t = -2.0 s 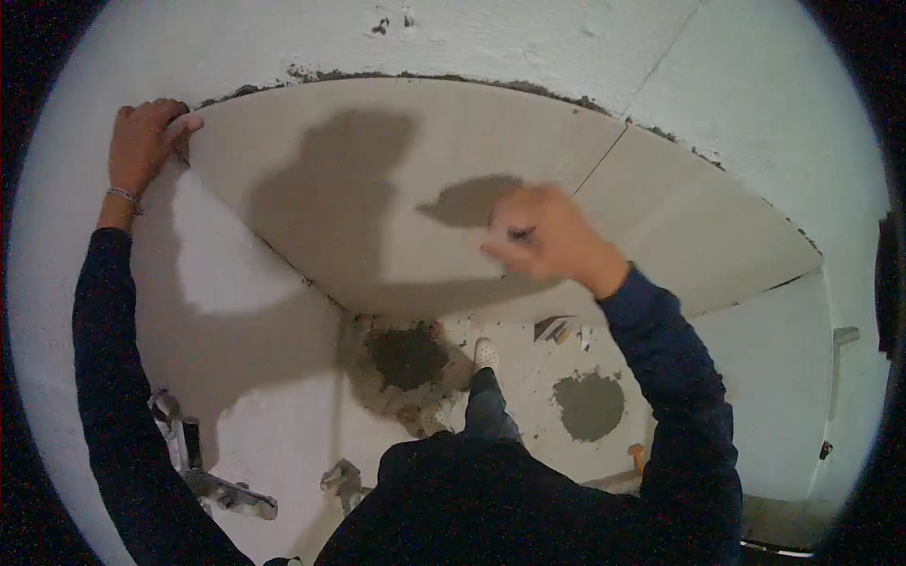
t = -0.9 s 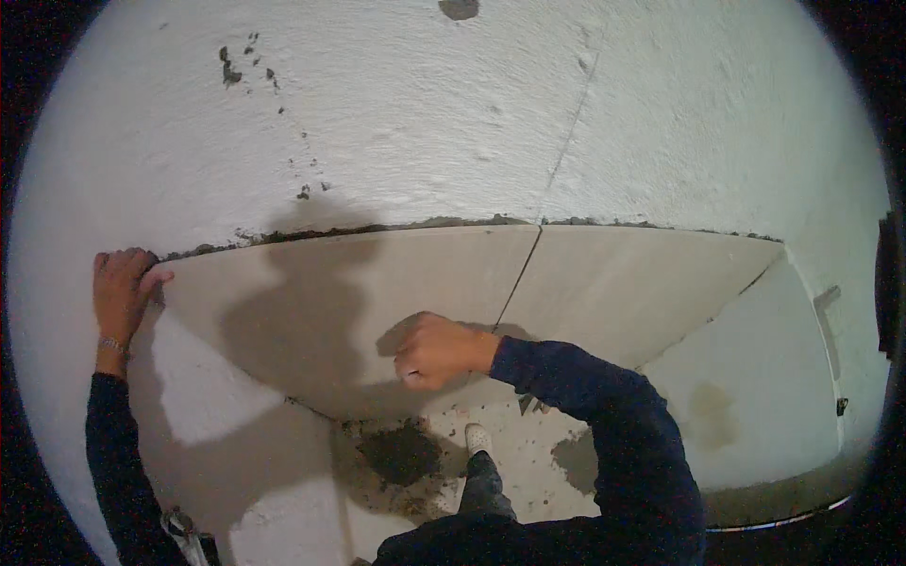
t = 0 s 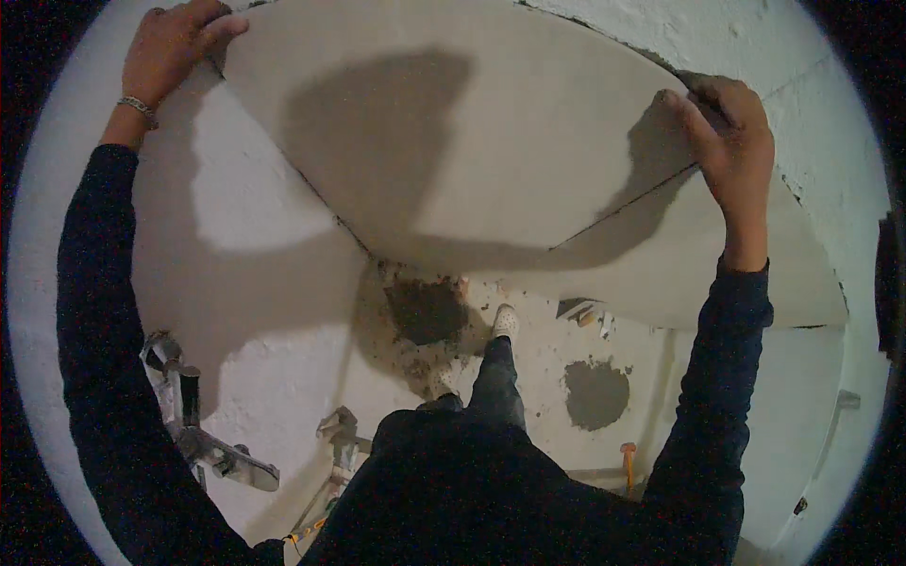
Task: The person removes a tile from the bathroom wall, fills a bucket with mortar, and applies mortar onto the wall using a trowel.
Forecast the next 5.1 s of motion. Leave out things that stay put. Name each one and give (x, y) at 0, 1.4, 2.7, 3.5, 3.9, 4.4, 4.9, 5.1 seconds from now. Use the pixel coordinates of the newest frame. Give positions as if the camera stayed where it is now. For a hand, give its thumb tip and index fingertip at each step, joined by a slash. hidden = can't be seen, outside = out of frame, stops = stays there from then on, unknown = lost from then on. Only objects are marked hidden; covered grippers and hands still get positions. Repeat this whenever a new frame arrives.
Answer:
large beige tile: (446, 156) (443, 154) (399, 190) (364, 270) (340, 311) (359, 418) (345, 463) (343, 462)
left hand: (252, 17)/(222, 18) (215, 26)/(209, 11) (202, 67)/(175, 66) (172, 134)/(149, 124) (152, 180)/(134, 170) (138, 280)/(118, 272) (136, 360)/(118, 350) (137, 373)/(119, 360)
right hand: (680, 102)/(694, 86) (678, 86)/(693, 77) (679, 124)/(687, 115) (698, 248)/(714, 231) (690, 298)/(702, 285) (663, 417)/(681, 405) (624, 481)/(632, 483) (590, 508)/(606, 497)

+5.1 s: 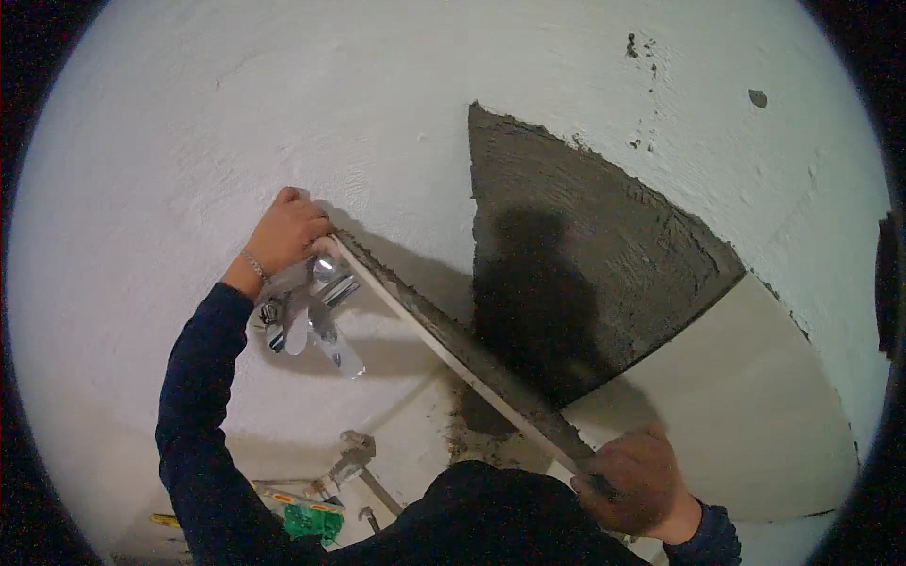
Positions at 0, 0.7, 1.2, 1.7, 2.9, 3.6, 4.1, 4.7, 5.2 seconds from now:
large beige tile: (456, 351) (470, 353) (543, 374) (636, 390) (475, 270) (475, 270) hidden hidden hidden
left hand: (332, 246)/(324, 231) (327, 247)/(321, 229) (324, 254)/(320, 224) (392, 560)/(391, 553) outside outside outside outside outside
right hand: (578, 484)/(593, 480) (583, 481)/(596, 467) (586, 491)/(584, 470) (605, 515)/(614, 496) (576, 479)/(576, 470) (482, 470)/(476, 467) (336, 510)/(336, 509) outside outside

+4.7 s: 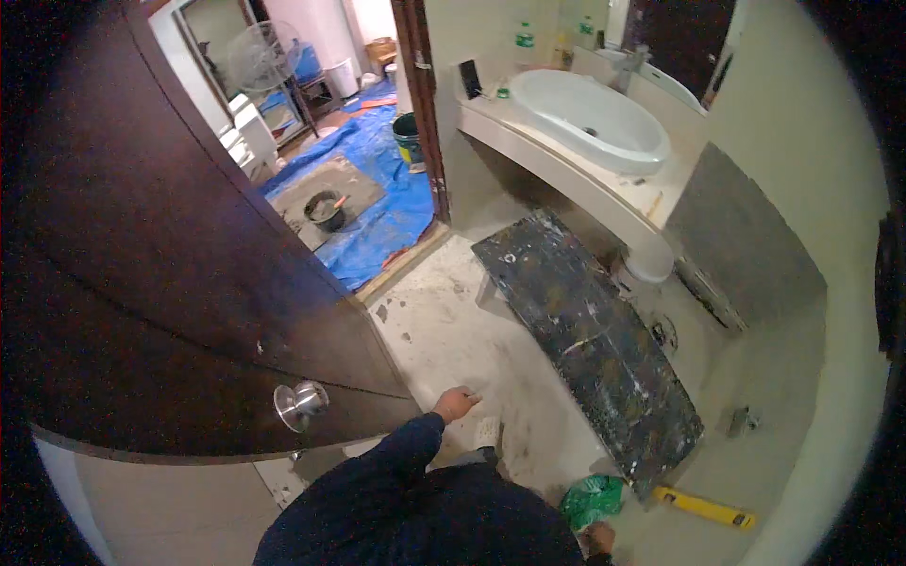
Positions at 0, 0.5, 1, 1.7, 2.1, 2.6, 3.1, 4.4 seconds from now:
blue sponge: hidden hidden hidden hidden hidden (416, 134) hidden (325, 200)
left hand: (480, 399)/(470, 400) (426, 425)/(416, 432) (427, 400)/(423, 411) (358, 251)/(362, 263) (336, 232)/(340, 242) (353, 183)/(353, 190) (364, 177)/(365, 187) (317, 199)/(321, 202)
right hand: (588, 523)/(590, 520) (612, 430)/(613, 430) (591, 332)/(591, 331) (479, 220)/(485, 221) (410, 169)/(412, 170) (414, 139)/(418, 139) (436, 161)/(440, 155) (323, 195)/(320, 200)

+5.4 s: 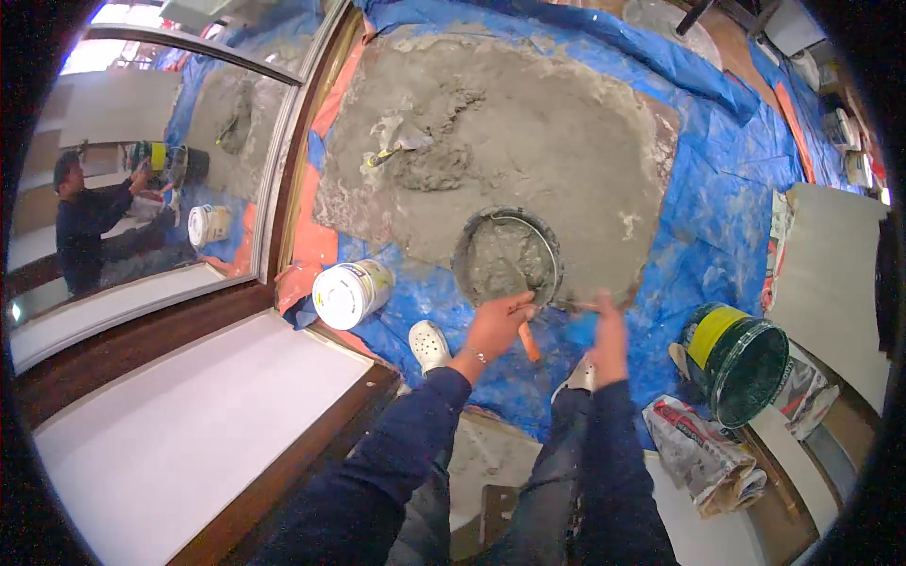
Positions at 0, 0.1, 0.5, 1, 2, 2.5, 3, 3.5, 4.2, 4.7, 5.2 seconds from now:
black mortar bucket: (507, 259) (507, 259) (507, 259) (507, 259) (507, 259) (507, 259) (507, 259) (493, 261) (428, 419) (411, 500) (367, 560)
blue sponge: (582, 330) (630, 341) (750, 367) hidden hidden hidden hidden hidden hidden hidden hidden
orange-handled trowel: (524, 328) (524, 328) (524, 328) (516, 316) (526, 307) (618, 268) (587, 238) (578, 281) hidden hidden hidden
left hand: (527, 314)/(528, 298) (521, 305)/(519, 298) (511, 298)/(494, 310) (517, 341)/(506, 348) (397, 423)/(392, 411) (382, 470)/(377, 463) (388, 507)/(384, 499) (400, 524)/(401, 516) outside outside outside
right hand: (605, 294)/(590, 297) (683, 320)/(671, 315) (780, 357)/(780, 361) (540, 355)/(536, 364) (523, 343)/(531, 346) (602, 286)/(611, 297) (586, 259)/(595, 260) (509, 284)/(510, 274) (397, 401)/(407, 403) (400, 505)/(395, 495) (359, 564)/(362, 556)

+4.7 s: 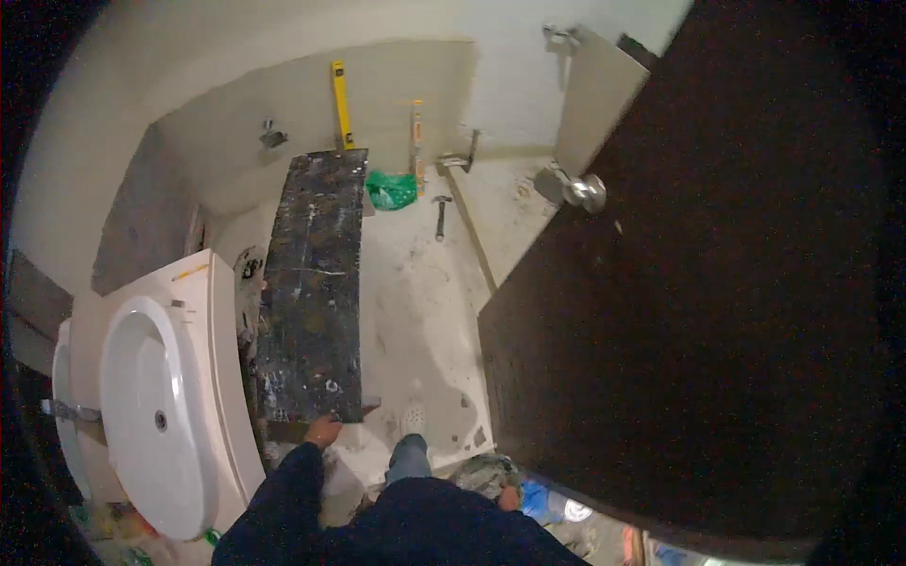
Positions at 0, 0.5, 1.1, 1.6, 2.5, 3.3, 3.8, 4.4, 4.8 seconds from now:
black mortar bucket: (484, 478) (448, 319) (457, 214) (475, 183) (514, 170) (504, 171) stops
wooden-handled trowel: (473, 147) (473, 147) (473, 147) (473, 147) (473, 147) (468, 146) (510, 135) (535, 164) (513, 173)
left hand: (338, 435)/(339, 429) (307, 384)/(304, 381) (334, 266)/(329, 266) (344, 208)/(342, 210) (516, 151)/(511, 157) (512, 153)/(507, 161) (515, 171)/(509, 177) (505, 182)/(498, 186) (500, 183)/(494, 190)
right hand: (494, 482)/(499, 481) (455, 311)/(455, 316) (459, 204)/(466, 200) (482, 169)/(485, 174) (518, 170)/(515, 168) (478, 144)/(477, 143) (533, 140)/(532, 146) (547, 175)/(541, 172) (525, 184)/(519, 181)

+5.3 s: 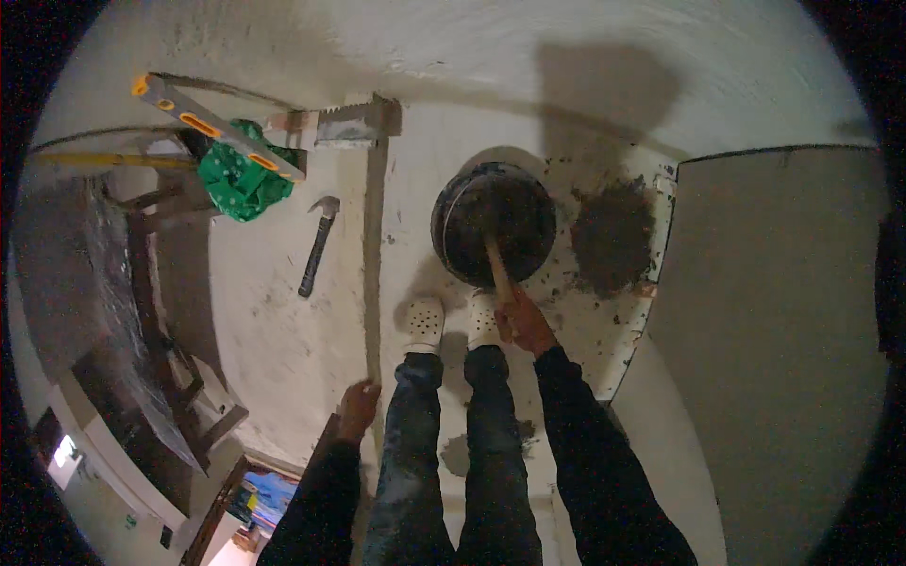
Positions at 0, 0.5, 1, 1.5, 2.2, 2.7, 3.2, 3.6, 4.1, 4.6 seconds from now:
wooden-handled trowel: (494, 255) (498, 291) outside hidden hidden hidden (862, 392) (800, 348) (852, 402) (837, 350)
left hand: (363, 389)/(355, 382) (323, 454)/(324, 444) (290, 403)/(286, 397) (324, 412)/(315, 409) (374, 502)/(358, 490) (401, 523)/(387, 497) (404, 491)/(386, 461) (384, 535)/(363, 506) (356, 514)/(346, 495) (367, 533)/(351, 506)
right hand: (483, 314)/(482, 293) (528, 418)/(539, 367) unknown

